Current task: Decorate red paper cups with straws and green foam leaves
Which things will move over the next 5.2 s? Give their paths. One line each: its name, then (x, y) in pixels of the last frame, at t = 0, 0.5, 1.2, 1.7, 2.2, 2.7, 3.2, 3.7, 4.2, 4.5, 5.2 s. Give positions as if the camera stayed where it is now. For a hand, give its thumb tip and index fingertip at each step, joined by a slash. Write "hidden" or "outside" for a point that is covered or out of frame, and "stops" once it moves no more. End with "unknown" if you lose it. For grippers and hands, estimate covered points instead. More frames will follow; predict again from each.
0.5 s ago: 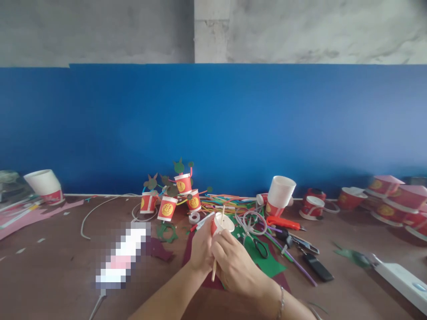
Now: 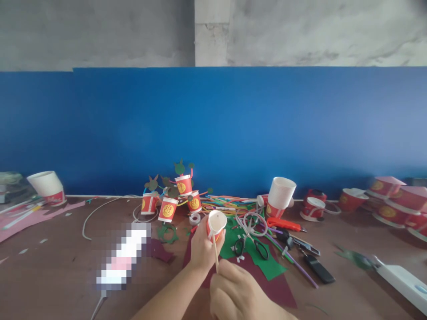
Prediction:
red paper cup: (216, 226) (208, 219) (210, 222) (200, 216) (200, 216) (200, 217) (201, 217) (199, 217) (199, 216) (200, 217) (193, 214)
black-handled scissors: (250, 242) (250, 242) (245, 242) (233, 232) (219, 236) (220, 235) (217, 240) (222, 247) (227, 258) (219, 237) (222, 247)
left hand: (222, 232)/(213, 215) (217, 225)/(205, 213) (210, 220)/(212, 217) (198, 211)/(206, 214) (195, 210)/(204, 211) (196, 210)/(203, 211) (202, 211)/(206, 214) (204, 211)/(204, 211) (204, 212)/(204, 212) (206, 213)/(204, 210) (202, 212)/(196, 209)

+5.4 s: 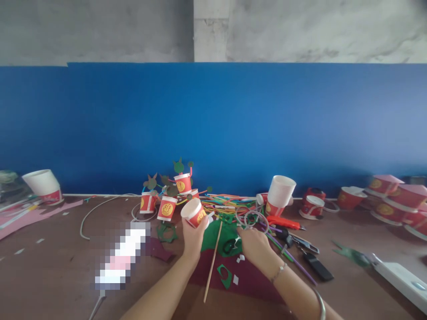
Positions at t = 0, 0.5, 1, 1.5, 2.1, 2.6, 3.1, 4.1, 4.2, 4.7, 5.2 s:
red paper cup: (194, 213) (206, 219) (203, 218) (217, 228) (216, 226) (217, 228) (218, 229) (222, 231) (223, 234) (212, 232) (213, 230)
wooden stick: (213, 262) (218, 264) (230, 234) (251, 223) (245, 230) (246, 232) (246, 233) (237, 236) (237, 234) (201, 235) (201, 240)
black-handled scissors: (235, 243) (252, 245) stops
left hand: (206, 216)/(193, 208) (213, 224)/(199, 210) (208, 221)/(195, 211) (219, 230)/(209, 214) (220, 229)/(211, 214) (222, 232)/(212, 216) (222, 232)/(214, 219) (227, 238)/(218, 219) (228, 240)/(218, 221) (222, 243)/(211, 226) (223, 239)/(223, 237)
right hand: (248, 239)/(239, 233) (218, 255)/(222, 257) (232, 225)/(235, 232) (236, 220)/(230, 225) (230, 227)/(226, 231) (229, 229)/(226, 235) (228, 230)/(225, 237) (233, 226)/(226, 215) (231, 226)/(230, 207) (214, 245)/(212, 218) (218, 242)/(210, 228)

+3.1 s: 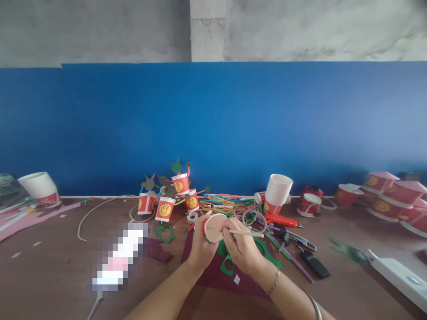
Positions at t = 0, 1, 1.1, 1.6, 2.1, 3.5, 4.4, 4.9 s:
red paper cup: (216, 228) (218, 230) (219, 233) (209, 232) (210, 229) hidden (223, 229) (230, 215)
wooden stick: (242, 232) (233, 235) (233, 233) (197, 234) (198, 239) (233, 250) (213, 261) (213, 261)
left hand: (219, 232)/(211, 218) (225, 238)/(216, 219) (225, 240)/(216, 220) (220, 242)/(209, 226) (221, 239)/(221, 236) unknown
right hand: (225, 229)/(222, 236) (230, 225)/(224, 215) (229, 225)/(227, 206) (212, 244)/(209, 218) (216, 241)/(208, 228) (230, 226)/(224, 225) (217, 241)/(222, 218) (234, 215)/(228, 215)

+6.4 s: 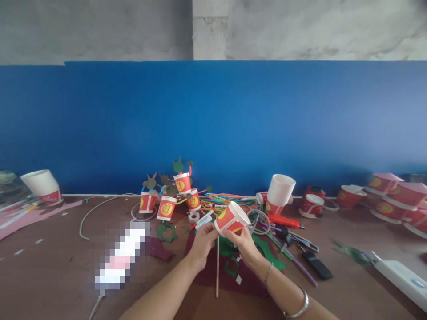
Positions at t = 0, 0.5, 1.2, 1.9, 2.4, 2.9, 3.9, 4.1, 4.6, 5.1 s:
red paper cup: (232, 220) (230, 223) (237, 212) (207, 226) stops
orange straw: hidden hidden hidden hidden hidden hidden (229, 222) (222, 228) (229, 230) (229, 231)
left hand: (226, 228)/(223, 233) (221, 230)/(221, 233) (204, 216)/(201, 221) (190, 211)/(188, 224) (223, 254)/(234, 257) (224, 254)/(231, 258) (230, 237)/(226, 223) (225, 229)/(228, 235) (231, 234)/(232, 240) (230, 235)/(232, 242)
right hand: (223, 229)/(222, 221) (220, 238)/(218, 227) (236, 214)/(226, 214) (206, 240)/(210, 225) (235, 210)/(230, 208) (228, 208)/(223, 207) (229, 202)/(230, 211) (222, 211)/(222, 221) (236, 216)/(230, 211) (240, 218)/(232, 216)

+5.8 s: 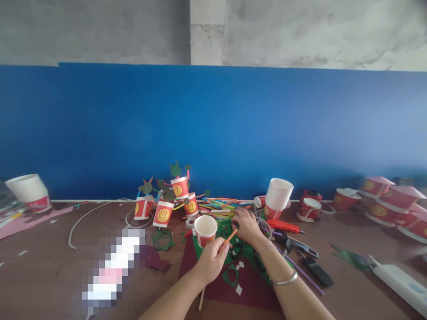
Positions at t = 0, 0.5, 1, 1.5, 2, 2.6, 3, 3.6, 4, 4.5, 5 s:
pink straw: hidden hidden (239, 220) (237, 209) (234, 216) (229, 217) (238, 212) hidden hidden hidden hidden
right hand: (236, 225)/(231, 225) (229, 211)/(230, 214) (235, 219)/(234, 220) (235, 210)/(239, 220) (231, 214)/(235, 220) (226, 218)/(228, 226) (232, 210)/(236, 219) (232, 213)/(231, 214) (227, 223)/(222, 214) (217, 214)/(215, 216) (228, 210)/(228, 214)

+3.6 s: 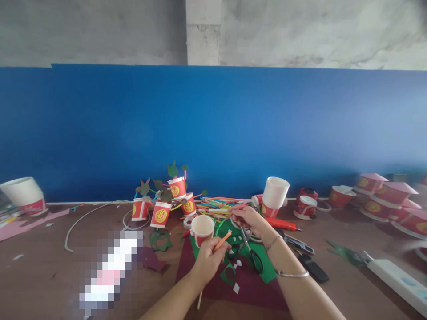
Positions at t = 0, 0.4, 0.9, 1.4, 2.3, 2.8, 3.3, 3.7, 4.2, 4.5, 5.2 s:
red paper cup: (202, 231) (202, 231) (202, 231) (202, 231) (202, 231) (202, 231) (202, 231) (198, 233) (191, 237) stops
orange straw: (222, 241) (224, 237) (228, 241) (228, 240) (224, 252) (214, 235) (227, 258) (222, 247) (210, 231) (211, 229) (226, 254)
pink straw: hidden hidden hidden hidden (224, 235) (219, 245) (221, 236) (223, 239) (213, 227) (218, 228) (220, 231)
long coral-red straw: hidden hidden hidden (223, 206) (224, 224) (229, 244) (247, 240) (227, 257) (228, 249) (226, 261) (209, 258)
left hand: (228, 242)/(230, 251) (226, 244)/(231, 247) (222, 246)/(230, 249) (222, 245)/(230, 250) (216, 231)/(227, 239) (222, 235)/(226, 254) (224, 238)/(225, 252) (224, 244)/(225, 256) (217, 231)/(219, 240) (222, 232)/(223, 241) (224, 235)/(221, 242)
right hand: (229, 212)/(229, 213) (225, 222)/(220, 213) (214, 214)/(213, 215) (225, 210)/(225, 213) (246, 219)/(247, 222) (223, 218)/(219, 219) (224, 216)/(231, 226) (203, 225)/(209, 230) (218, 211)/(214, 220) (222, 219)/(213, 220) (226, 221)/(224, 222)

